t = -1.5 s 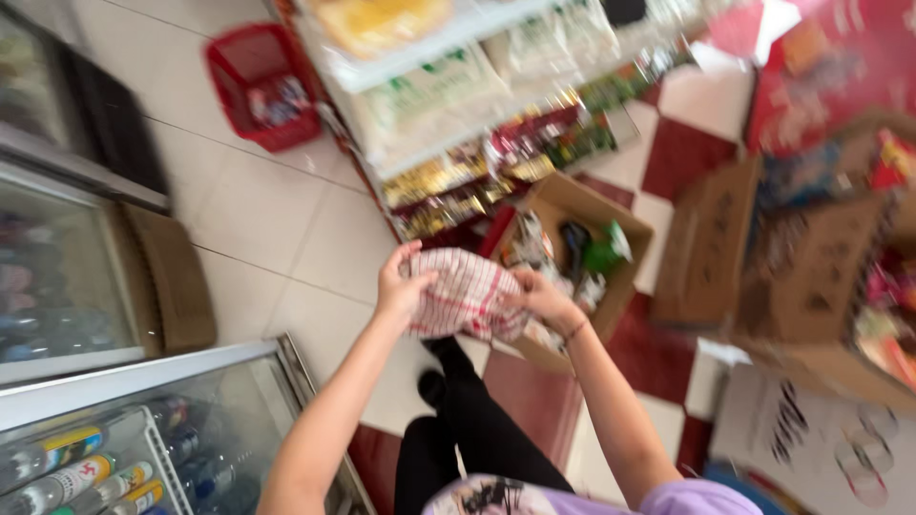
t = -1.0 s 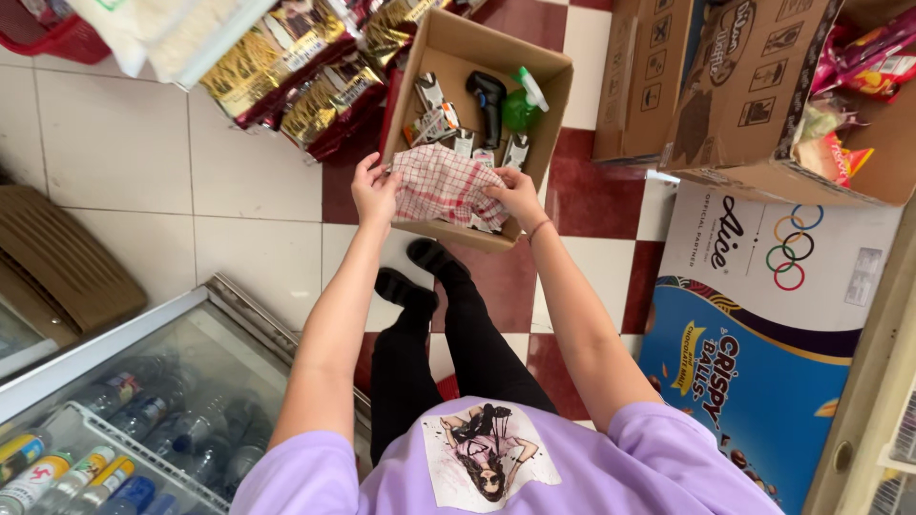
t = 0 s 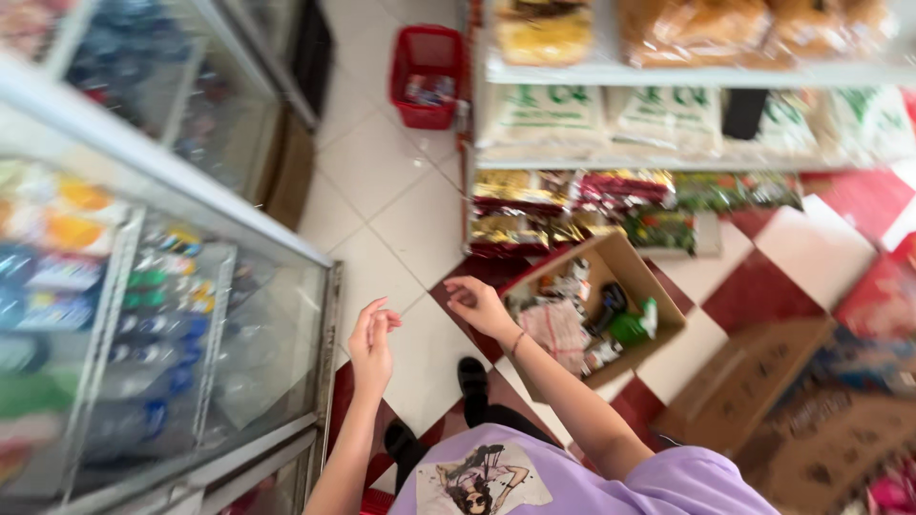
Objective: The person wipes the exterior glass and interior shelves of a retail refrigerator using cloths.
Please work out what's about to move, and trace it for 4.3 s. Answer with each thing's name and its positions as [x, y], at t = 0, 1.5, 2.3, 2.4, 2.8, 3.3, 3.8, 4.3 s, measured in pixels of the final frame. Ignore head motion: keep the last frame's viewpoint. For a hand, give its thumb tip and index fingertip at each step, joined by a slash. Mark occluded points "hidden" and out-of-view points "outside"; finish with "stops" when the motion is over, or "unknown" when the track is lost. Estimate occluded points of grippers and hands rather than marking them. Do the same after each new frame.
glass refrigerator door: [165, 329] [9, 403] [185, 305] [216, 278] [291, 231] [288, 159] [286, 128] [270, 47]
left hand: [384, 314]/[390, 301] outside [209, 457]/[204, 415] [245, 450]/[241, 406] [346, 400]/[342, 360] [418, 354]/[417, 339] [444, 305]/[441, 291] [444, 225]/[437, 218]
right hand: [452, 303]/[449, 283] [6, 500]/[10, 478] [277, 369]/[270, 366] [312, 356]/[294, 349] [396, 373]/[425, 328] [434, 364]/[454, 324] [456, 316]/[477, 275] [452, 236]/[469, 201]

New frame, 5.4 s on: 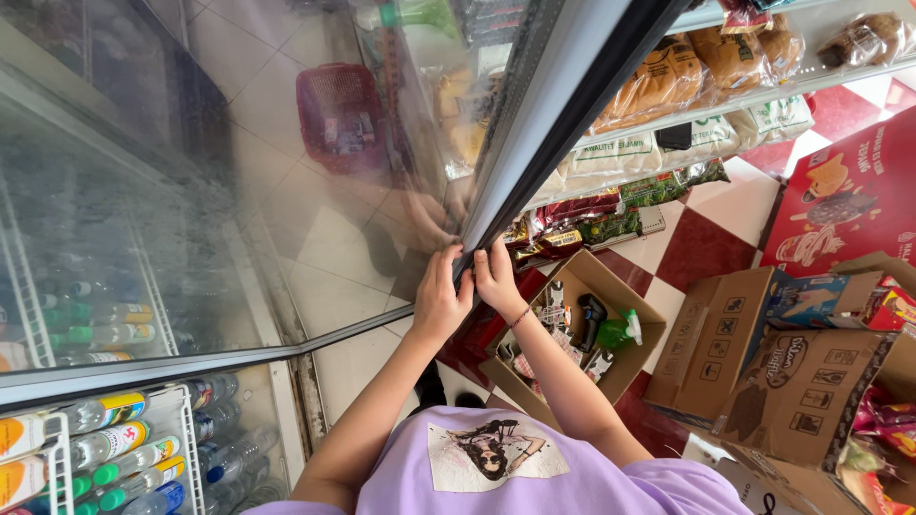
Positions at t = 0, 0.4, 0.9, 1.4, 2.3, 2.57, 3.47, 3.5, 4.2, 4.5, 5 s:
red and white checkered cloth: [551, 355] [551, 355] [551, 355] [551, 355] [551, 355] [551, 355] [551, 355] [551, 355] [551, 355] [499, 341] [490, 369]
olive green cloth: hidden hidden hidden hidden [564, 313] [564, 313] [564, 313] [564, 313] [564, 313] [529, 311] [489, 308]
glass refrigerator door: [272, 186] [273, 189] [298, 204] [343, 253] [380, 299] [381, 305] [402, 302] stops
open cardboard box of supplies: [575, 336] [575, 336] [575, 336] [575, 336] [577, 304] [578, 305] [560, 317] [558, 319] [532, 325] [531, 338] [531, 338]
left hand: [467, 271]/[458, 246] [465, 270]/[459, 246] [491, 286]/[475, 246] [511, 309]/[476, 279] [486, 313]/[463, 296] [483, 309]/[469, 296] [488, 293]/[478, 273] [488, 293]/[478, 273] [491, 295]/[479, 274] [490, 297]/[476, 274] [476, 333]/[473, 324]
right hand: [477, 248]/[478, 227] [478, 248]/[477, 231] [496, 249]/[506, 225] [562, 304]/[556, 294] [548, 373]/[544, 354] [547, 376]/[542, 365] [527, 395]/[517, 383] [524, 395]/[514, 383] [470, 380]/[471, 371] [495, 365]/[488, 353] [530, 341]/[526, 328]

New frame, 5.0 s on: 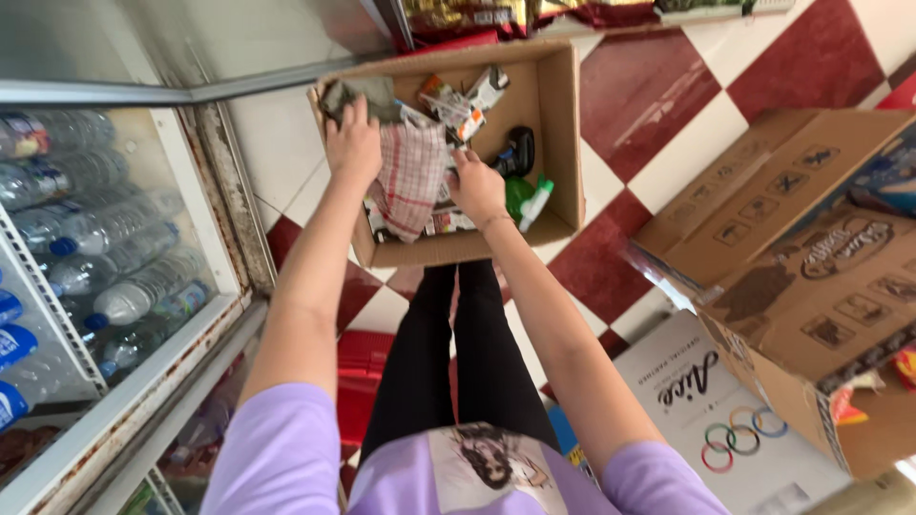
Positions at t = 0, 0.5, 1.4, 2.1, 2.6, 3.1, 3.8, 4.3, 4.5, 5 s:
olive green cloth: [361, 97] [357, 108] outside hidden hidden hidden hidden hidden hidden hidden
left hand: [373, 140]/[373, 123] [348, 136]/[353, 140] [164, 353]/[134, 309] outside unknown
right hand: [453, 177]/[453, 153] [463, 187]/[460, 165] [314, 195]/[298, 165] outside unknown

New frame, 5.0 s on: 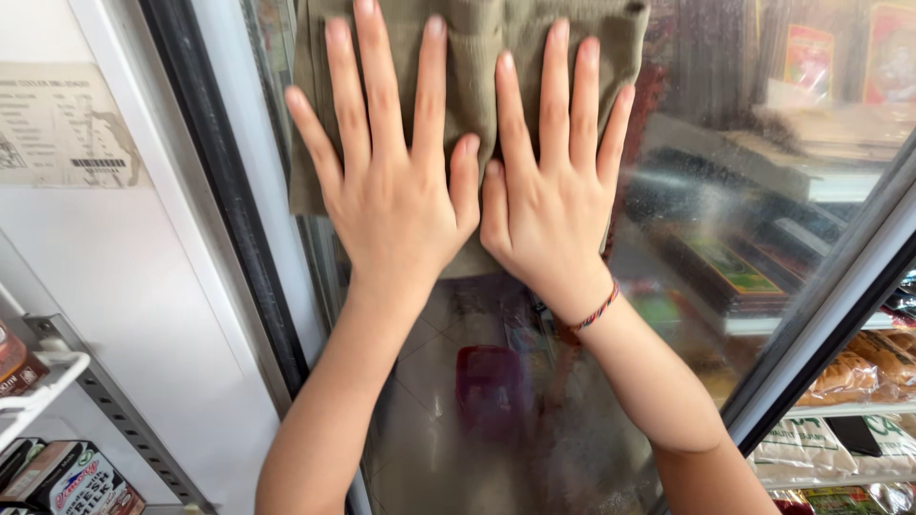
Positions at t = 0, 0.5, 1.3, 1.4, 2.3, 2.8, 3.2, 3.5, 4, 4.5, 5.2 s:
olive green cloth: [469, 100] [452, 65] [542, 63] [552, 95] [702, 46] [712, 89] [741, 59] [663, 181] [559, 288] [508, 253] [447, 245]
left hand: [467, 129]/[430, 29] [452, 78]/outside [538, 84]/outside [549, 121]/[536, 34] [687, 82]/outside [711, 110]/[714, 36] [752, 54]/[746, 12] [657, 203]/[659, 158] [554, 291]/[542, 262] [503, 268]/[487, 235] [442, 265]/[424, 235]
right hand: [493, 155]/[506, 60] [487, 107]/outside [559, 112]/[587, 20] [566, 145]/[596, 62] [697, 109]/[743, 29] [711, 123]/[759, 63] [763, 62]/[807, 9] [665, 216]/[701, 174] [563, 303]/[583, 270] [517, 279]/[526, 247] [457, 276]/[470, 242]

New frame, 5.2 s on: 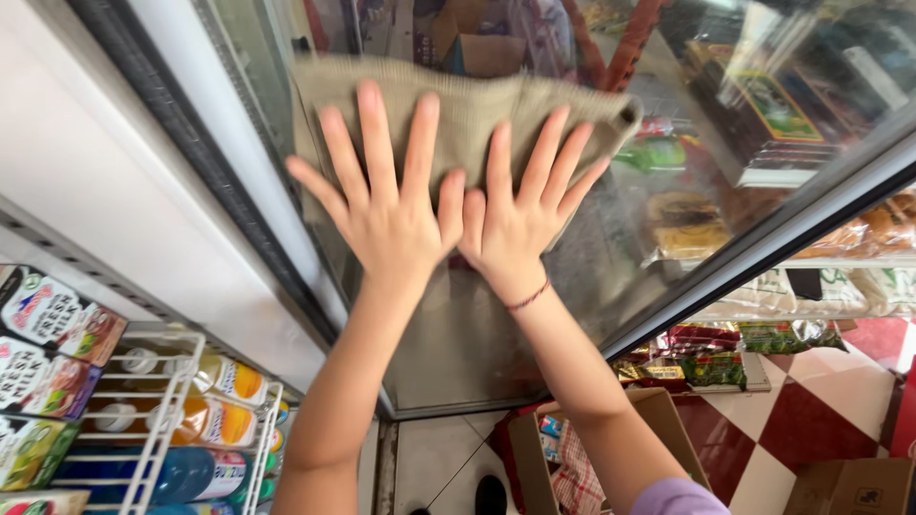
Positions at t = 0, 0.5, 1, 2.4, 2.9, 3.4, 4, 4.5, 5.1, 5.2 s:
olive green cloth: [461, 136] [429, 275] [439, 244] [660, 201] [539, 317] [506, 262] [464, 268] [458, 303] [455, 360] [466, 358]
left hand: [449, 173]/[422, 114] [418, 286]/[405, 264] [439, 259]/[413, 223] [654, 217]/[672, 175] [538, 319]/[544, 304] [506, 269]/[495, 247] [462, 282]/[442, 253] [457, 322]/[439, 298] [457, 367]/[442, 356] [466, 365]/[451, 351]
right hand: [473, 187]/[500, 132] [432, 292]/[447, 264] [454, 257]/[464, 230] [651, 219]/[703, 187] [535, 324]/[556, 304] [509, 280]/[530, 251] [475, 288]/[495, 261] [467, 323]/[482, 303] [464, 365]/[470, 350] [473, 362]/[479, 347]

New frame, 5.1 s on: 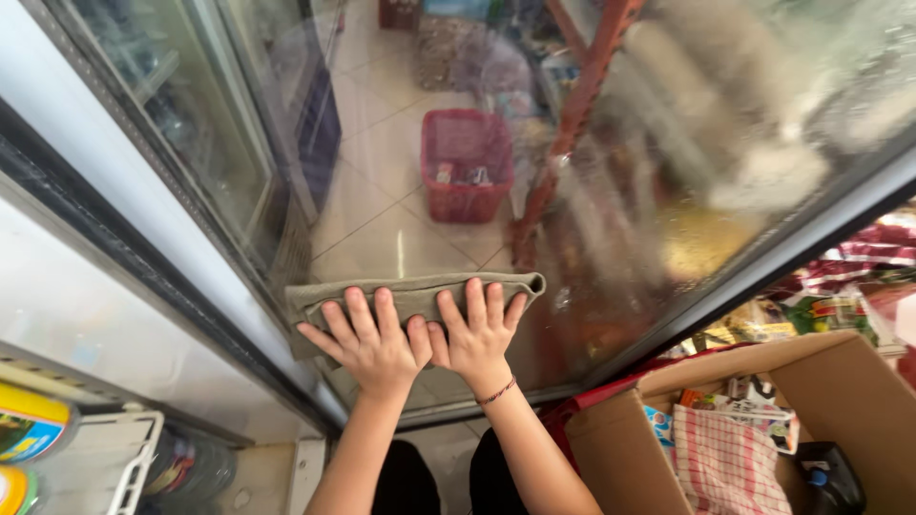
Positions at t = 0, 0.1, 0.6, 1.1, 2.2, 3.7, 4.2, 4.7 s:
olive green cloth: [415, 303] [437, 291] [706, 83] [676, 236] [787, 262] [492, 322] [430, 389] [381, 327]
left hand: [418, 317]/[383, 285] [438, 304]/[402, 265] [708, 97]/outside [701, 253]/[772, 194] [793, 310]/[817, 268] [491, 338]/[476, 300] [429, 393]/[414, 376] [379, 351]/[366, 307]
right hand: [436, 320]/[446, 284] [454, 308]/[466, 269] [695, 106]/[795, 22] [682, 251]/[764, 219] [744, 304]/[800, 305] [498, 342]/[522, 307] [434, 397]/[443, 369] [392, 349]/[434, 310]

